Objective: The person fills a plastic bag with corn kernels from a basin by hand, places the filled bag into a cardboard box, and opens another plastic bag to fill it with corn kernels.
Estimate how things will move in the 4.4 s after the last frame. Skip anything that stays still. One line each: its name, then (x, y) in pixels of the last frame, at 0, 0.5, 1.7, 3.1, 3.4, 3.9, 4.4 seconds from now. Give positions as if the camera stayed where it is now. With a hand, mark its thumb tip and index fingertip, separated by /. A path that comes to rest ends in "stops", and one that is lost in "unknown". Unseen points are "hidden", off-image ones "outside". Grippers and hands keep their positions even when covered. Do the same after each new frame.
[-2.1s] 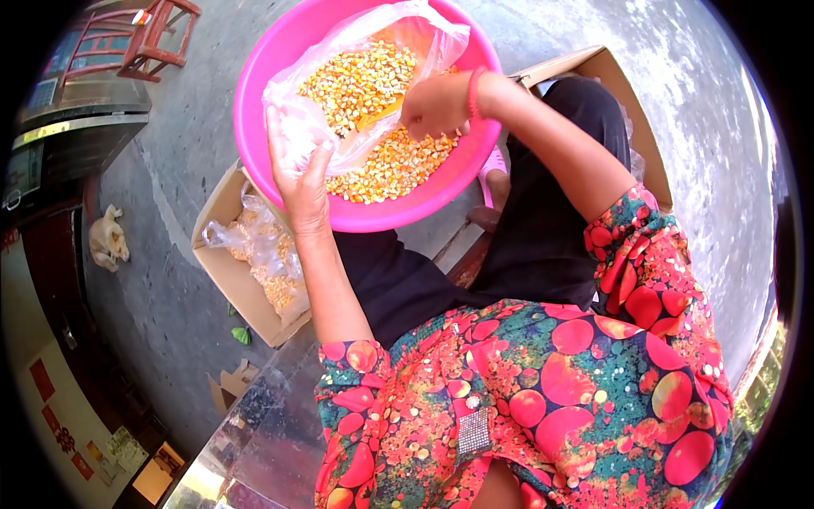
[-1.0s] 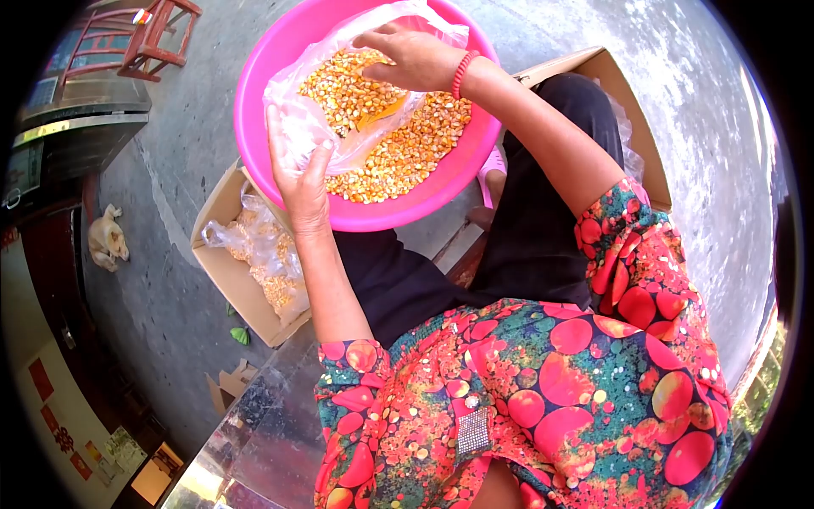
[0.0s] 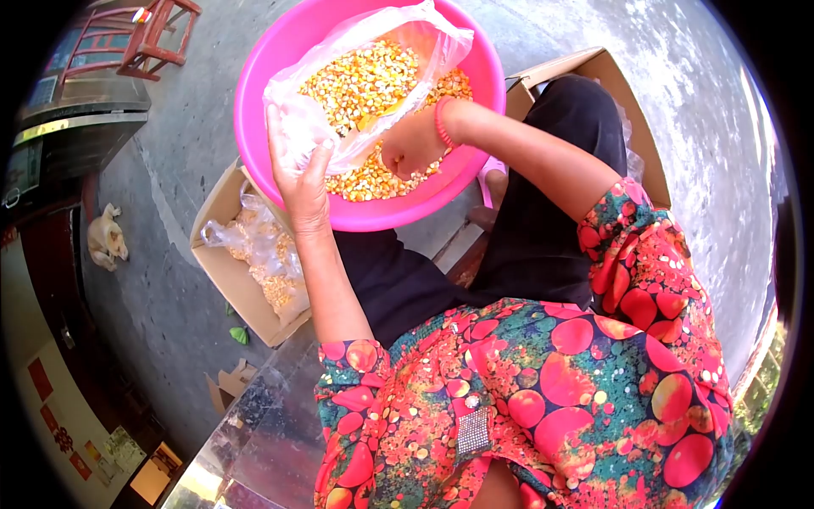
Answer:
clear plastic bag with yellow print: (361, 84) (355, 84) (348, 96) (352, 97) (350, 93) (329, 105) (341, 136)
left hand: (331, 142)/(277, 107) (331, 141)/(278, 106) (332, 142)/(277, 106) (330, 140)/(276, 108) (323, 140)/(271, 114) (274, 137)/(252, 112) (264, 89)/(217, 67)
right hand: (406, 174)/(406, 176) (382, 132)/(382, 134) (355, 86)/(346, 80) (356, 64)/(351, 60) (429, 53)/(407, 36) (405, 0)/(389, 2) (304, 51)/outside

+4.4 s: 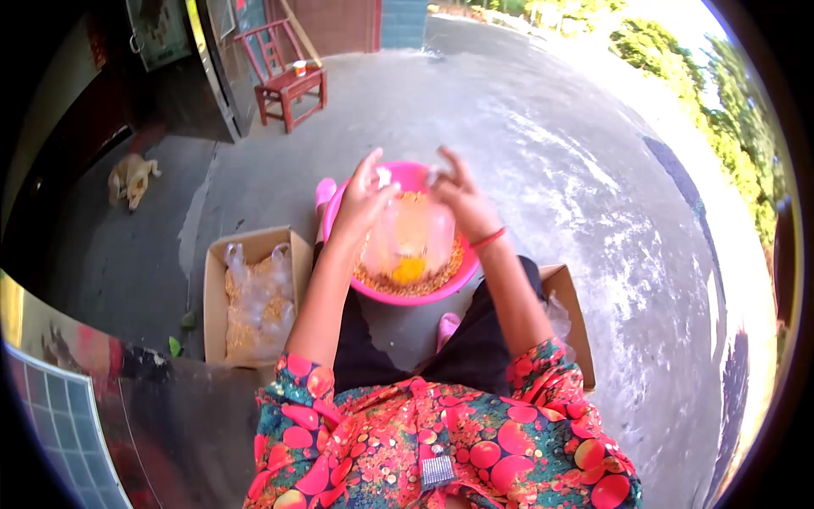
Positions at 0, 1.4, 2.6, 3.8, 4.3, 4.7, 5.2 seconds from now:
clear plastic bag with yellow print: (410, 239) (398, 272) (402, 264) (456, 299) (461, 337) (421, 350) (248, 282)
left hand: (395, 185)/(377, 153) (390, 271)/(385, 259) (393, 270)/(391, 259) (454, 300)/(460, 278) (435, 341)/(420, 261) (396, 359)/(406, 345) (244, 287)/(253, 285)
right hand: (432, 181)/(439, 152) (431, 293)/(444, 257) (419, 299)/(425, 272) (405, 310)/(401, 285) (418, 331)/(413, 321) (371, 333)/(352, 319) (356, 309)/(347, 302)

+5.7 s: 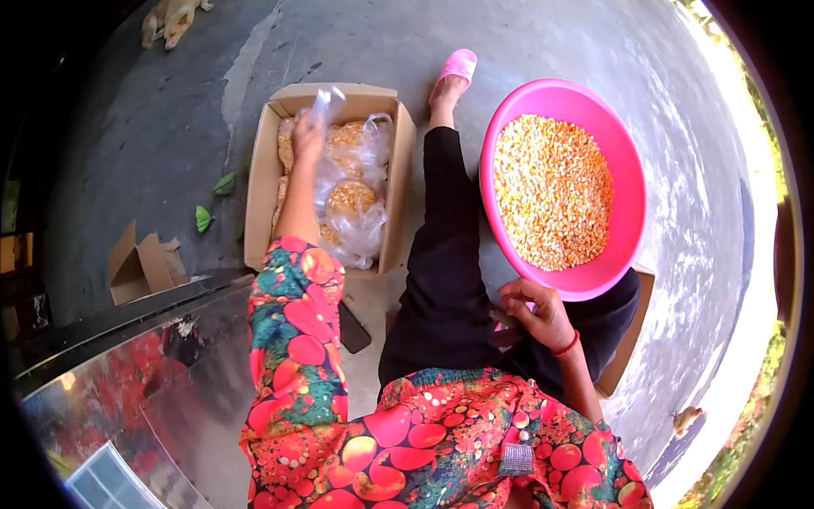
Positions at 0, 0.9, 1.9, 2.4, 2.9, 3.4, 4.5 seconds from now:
clear plastic bag with yellow print: (312, 134) (328, 144) (336, 155) stops
clear plastic bag with yellow print: hidden hidden hidden hidden (600, 330) (677, 350) (660, 366)
left hand: (320, 115)/(315, 109) (382, 163)/(368, 135) (573, 288)/(577, 283) (575, 287)/(575, 284) (572, 286)/(573, 282) (621, 335)/(630, 285) (617, 390)/(637, 322)
right hand: (510, 301)/(505, 294) (496, 335)/(494, 319) (565, 354)/(563, 350) (539, 344)/(537, 344) (601, 336)/(599, 336) (689, 353)/(692, 339) (707, 358)/(707, 358)

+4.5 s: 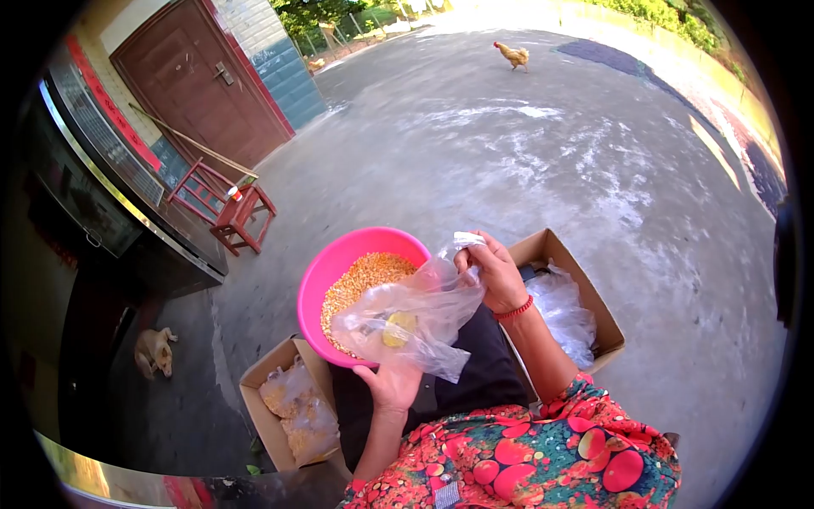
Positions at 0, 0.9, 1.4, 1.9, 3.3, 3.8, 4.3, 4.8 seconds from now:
clear plastic bag with yellow print: (404, 321) (393, 325) (393, 307) (400, 310) (366, 327) (380, 344) (394, 336) (391, 337)
left hand: (352, 371)/(394, 319) (343, 352)/(354, 342) (346, 353)/(342, 335) (381, 369)/(358, 334) (366, 357)/(368, 341) (324, 364)/(321, 345) (352, 355)/(352, 349) (337, 363)/(346, 357)
right hand: (465, 244)/(458, 247) (473, 252)/(465, 217) (433, 295)/(428, 250) (451, 257)/(439, 267) (385, 370)/(368, 361) (431, 328)/(420, 307) (445, 305)/(442, 292) (439, 292)/(426, 298)

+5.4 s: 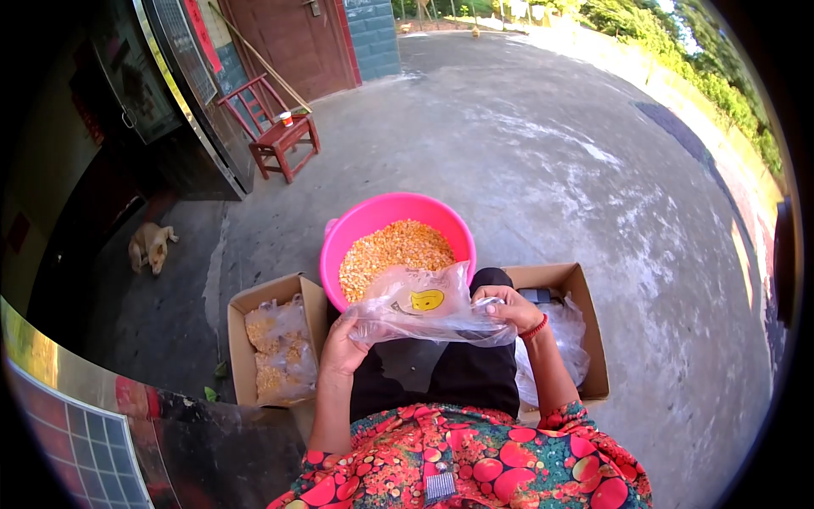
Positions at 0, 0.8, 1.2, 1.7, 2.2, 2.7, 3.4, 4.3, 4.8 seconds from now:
clear plastic bag with yellow print: (424, 307) (439, 304) (422, 315) (449, 312) (436, 310) (389, 255) (405, 276) (386, 285) (407, 276)
left hand: (353, 310)/(363, 303) (368, 307)/(383, 302) (356, 306)/(363, 293) (395, 325)/(407, 330) (384, 317)/(391, 317) (350, 275)/(363, 273) (370, 271)/(383, 274) (367, 252)/(378, 263) (379, 255)/(386, 250)
right hand: (490, 300)/(481, 305) (506, 269)/(501, 275) (471, 315)/(466, 326) (511, 265)/(495, 267) (488, 272)/(479, 281) (428, 262)/(417, 240) (398, 255)/(402, 239) (396, 253)/(395, 241) (416, 251)/(420, 254)

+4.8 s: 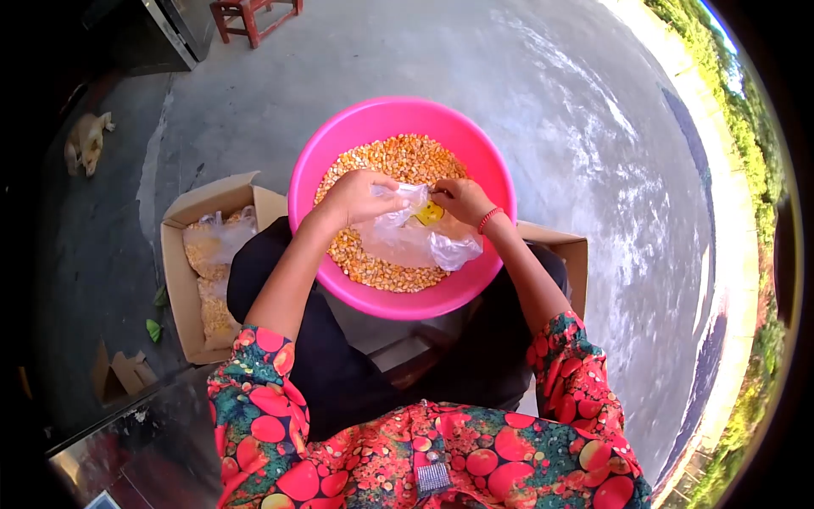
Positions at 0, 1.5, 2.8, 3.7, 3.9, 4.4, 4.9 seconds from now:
clear plastic bag with yellow print: (417, 230) (403, 247) (402, 244) (401, 240) (400, 242) stops
left hand: (385, 197)/(394, 189) (371, 214)/(390, 194) (372, 199)/(389, 184) (369, 193)/(389, 180) (370, 197)/(391, 187) (368, 202)/(389, 193) (369, 203)/(390, 194)
right hand: (433, 193)/(436, 195) (432, 182)/(433, 171) (425, 204)/(426, 192) (433, 183)/(426, 181) (440, 202)/(435, 191) (439, 176)/(430, 180) (434, 182)/(428, 182)

